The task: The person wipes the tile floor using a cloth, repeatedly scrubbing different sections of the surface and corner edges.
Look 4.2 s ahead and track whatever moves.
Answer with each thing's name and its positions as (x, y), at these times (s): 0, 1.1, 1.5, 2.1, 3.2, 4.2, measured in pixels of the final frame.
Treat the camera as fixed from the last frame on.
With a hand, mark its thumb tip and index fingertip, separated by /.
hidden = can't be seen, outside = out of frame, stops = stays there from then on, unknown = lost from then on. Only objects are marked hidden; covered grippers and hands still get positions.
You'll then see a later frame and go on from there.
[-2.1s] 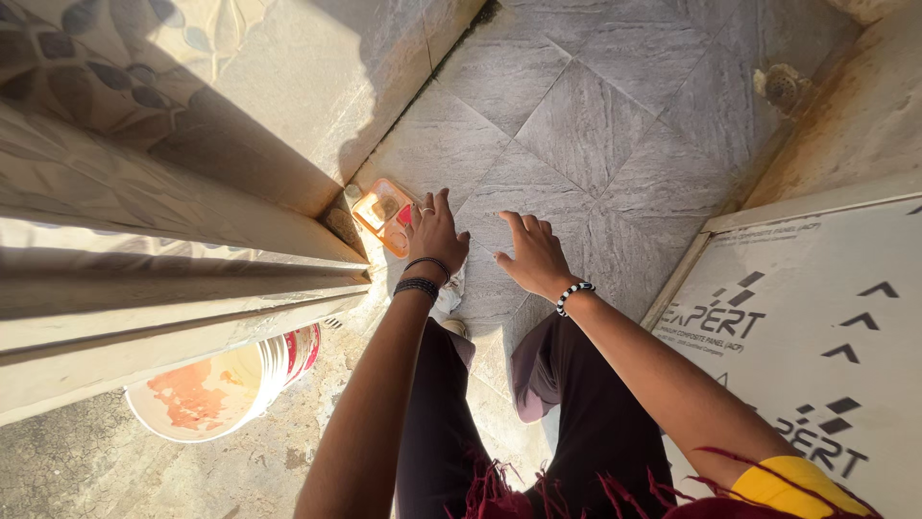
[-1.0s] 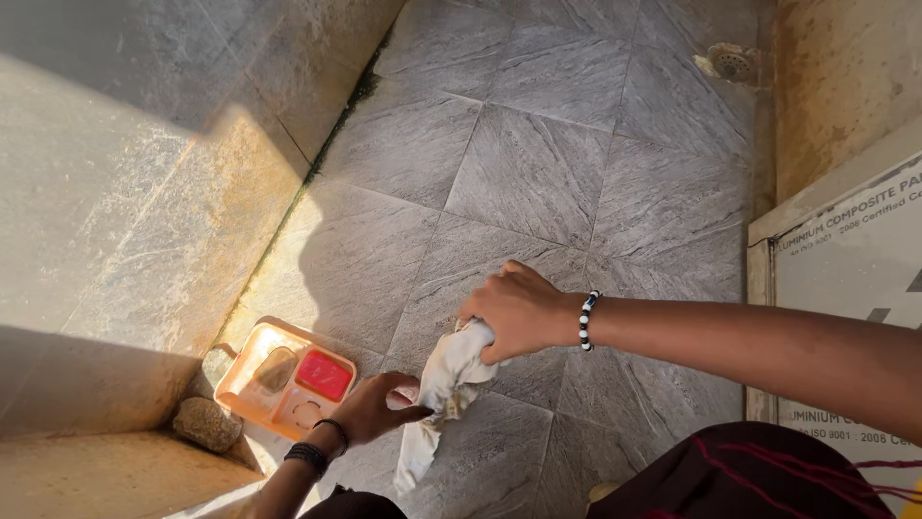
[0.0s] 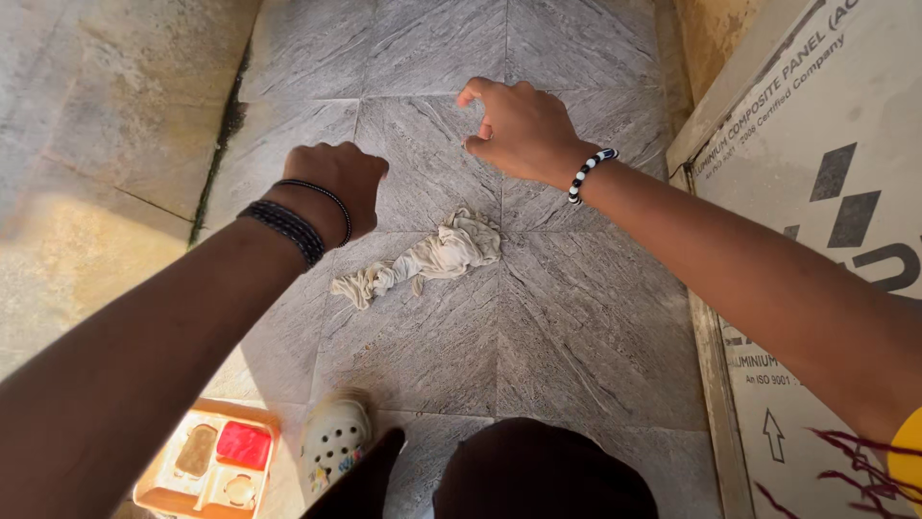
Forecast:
off-white cloth rag: (429, 258) (477, 187) (470, 161) (465, 158) (449, 144) (443, 155)
left hand: (356, 208)/(377, 180) (421, 217)/(435, 195) (424, 149)/(432, 136) (401, 185)/(436, 152) (412, 149)/(432, 137) (411, 146)/(424, 146)
right hand: (465, 144)/(465, 104) (507, 182)/(477, 170) (505, 155)/(475, 140) (474, 187)/(476, 131) (465, 158)/(455, 136) (474, 162)/(456, 152)

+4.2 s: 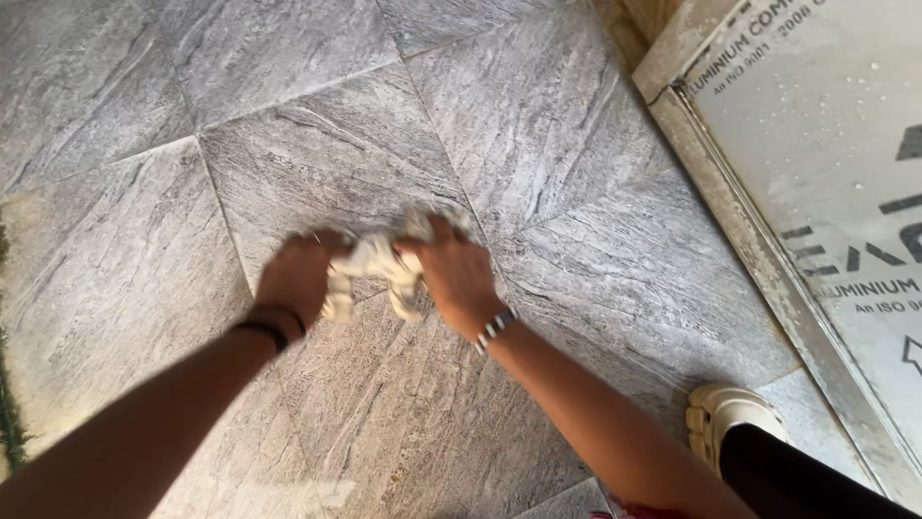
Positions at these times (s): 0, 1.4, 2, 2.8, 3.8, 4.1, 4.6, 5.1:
off-white cloth rag: (377, 261) (453, 349) (396, 305) (349, 312) (333, 322) (364, 382) (321, 344) (352, 409)
left hand: (334, 258)/(354, 250) (378, 384)/(421, 358) (333, 343)/(369, 325) (298, 336)/(326, 322) (265, 329)/(305, 320) (318, 402)/(337, 380) (279, 338)/(297, 331) (311, 425)/(337, 401)
right hand: (426, 253)/(398, 247) (495, 360)/(464, 339) (420, 293)/(398, 275) (396, 306)/(358, 287) (385, 316)/(345, 296) (404, 402)/(380, 382) (372, 350)/(341, 329) (401, 411)/(365, 399)

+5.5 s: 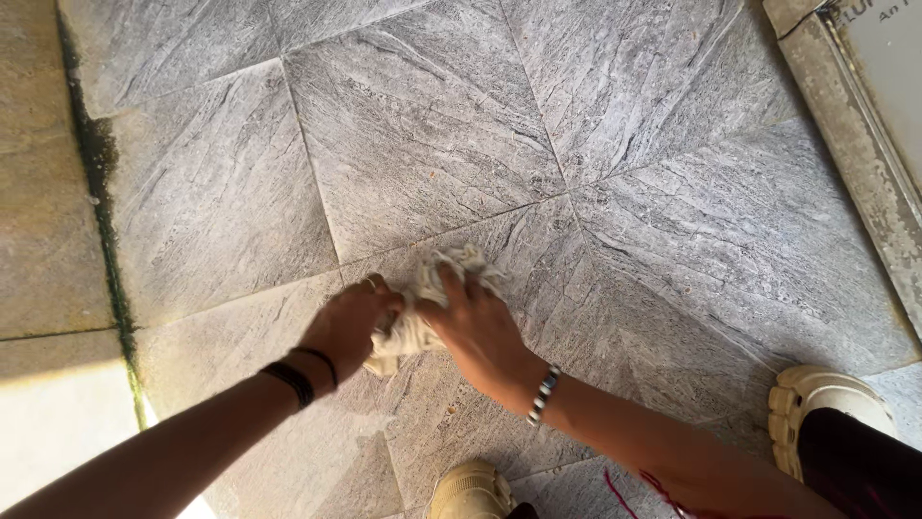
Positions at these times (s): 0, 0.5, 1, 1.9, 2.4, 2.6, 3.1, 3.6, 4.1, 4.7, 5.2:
off-white cloth rag: (413, 317) (348, 269) (267, 393) (490, 172) (511, 281) (516, 304) (438, 376) (224, 369) (279, 358) (342, 249) (213, 192)
left hand: (382, 333)/(408, 308) (301, 300)/(320, 271) (226, 416)/(237, 389) (424, 230)/(444, 196) (446, 335)/(486, 318) (485, 372)/(501, 346) (362, 437)/(365, 397) (96, 435)/(75, 394) (174, 432)/(175, 384) (144, 340)/(165, 291) outside
right hand: (448, 313)/(418, 304) (375, 264)/(356, 259) (293, 391)/(290, 385) (515, 196)/(504, 157) (545, 294)/(522, 261) (539, 339)/(520, 289) (523, 381)/(478, 334) (345, 359)/(288, 288) (397, 328)/(354, 281) (467, 203)/(406, 179) (394, 123)/(340, 82)

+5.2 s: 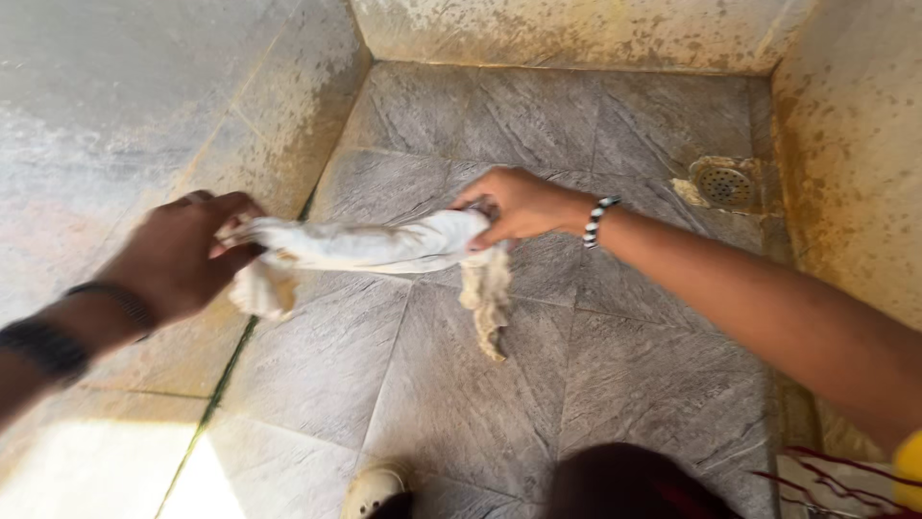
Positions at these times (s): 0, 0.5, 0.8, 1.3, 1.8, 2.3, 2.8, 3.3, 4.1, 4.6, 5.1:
off-white cloth rag: (389, 248) (439, 228) (452, 286) (471, 272) (377, 337) (391, 258) (417, 250) (380, 292) (359, 226) (520, 170) (545, 216)
left hand: (263, 243)/(269, 230) (327, 245)/(335, 221) (359, 319)/(363, 282) (408, 299)/(419, 279) (319, 393)/(333, 364) (365, 318)/(365, 283) (370, 291)/(352, 258) (340, 276)/(313, 252) (334, 273)/(317, 245) (353, 274)/(348, 250) (359, 289)/(348, 258)
right hand: (483, 250)/(459, 214) (526, 210)/(515, 203) (535, 277)/(521, 266) (471, 271)/(476, 220) (363, 387)/(357, 369) (395, 274)/(390, 270) (432, 285)/(424, 222) (370, 311)/(349, 291) (370, 226)/(353, 227) (533, 176)/(521, 159) (544, 223)/(540, 207)

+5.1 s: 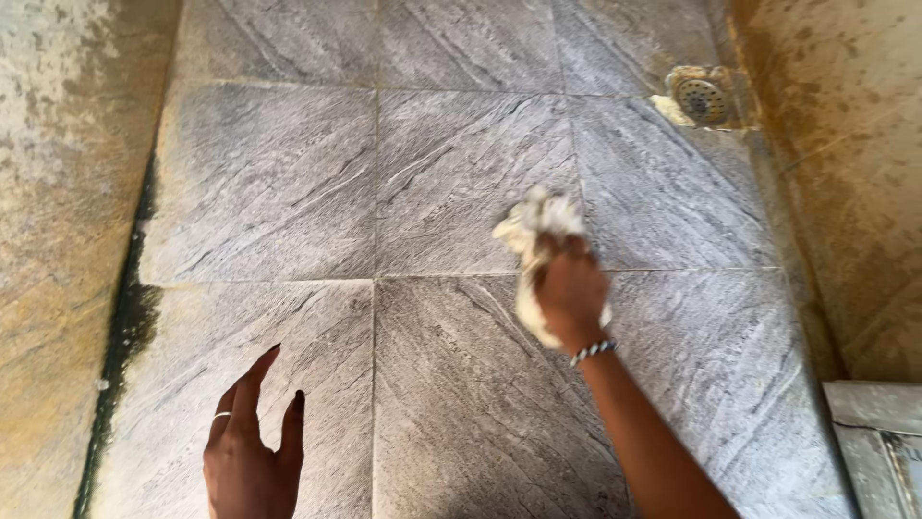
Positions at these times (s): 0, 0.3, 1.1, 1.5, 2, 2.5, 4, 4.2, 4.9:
off-white cloth rag: (545, 252) (427, 331) (471, 182) (705, 227) (668, 292) (367, 388) (543, 296) (418, 340) (374, 287)
left hand: (294, 402)/(270, 353) (301, 392)/(269, 346) (255, 415)/(213, 382) (280, 413)/(241, 379) (294, 407)/(256, 376) (297, 419)/(248, 383) (287, 419)/(249, 388) (278, 437)/(237, 401) (281, 456)/(254, 419)
right hand: (543, 263)/(536, 240) (442, 370)/(433, 359) (516, 182)/(510, 171) (716, 247)/(726, 220) (657, 299)/(674, 272) (368, 423)/(358, 410) (540, 313)/(533, 290) (402, 377)/(393, 351) (385, 293)/(375, 281)

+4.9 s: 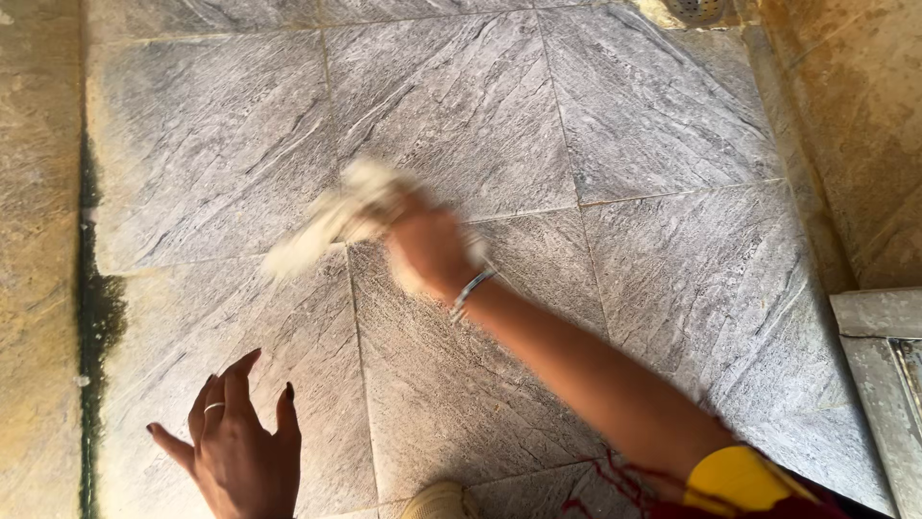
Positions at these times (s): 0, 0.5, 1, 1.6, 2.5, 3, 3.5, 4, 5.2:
off-white cloth rag: (360, 213) (716, 178) (647, 134) (247, 208) (260, 379) (429, 82) (485, 103) (321, 296) (691, 261)
left hand: (285, 395)/(250, 360) (275, 400)/(239, 361) (274, 395)/(239, 362) (180, 379)/(146, 329) (153, 392)/(127, 330) (157, 392)/(140, 328) (226, 382)/(206, 333) (234, 394)/(215, 342) (261, 385)/(244, 330)
right hand: (373, 219)/(361, 208) (724, 202)/(726, 174) (639, 138)/(635, 122) (245, 253)/(230, 243) (212, 480)/(201, 462) (438, 54)/(424, 66) (489, 110)/(489, 103) (319, 335)/(290, 324) (691, 277)/(700, 261)

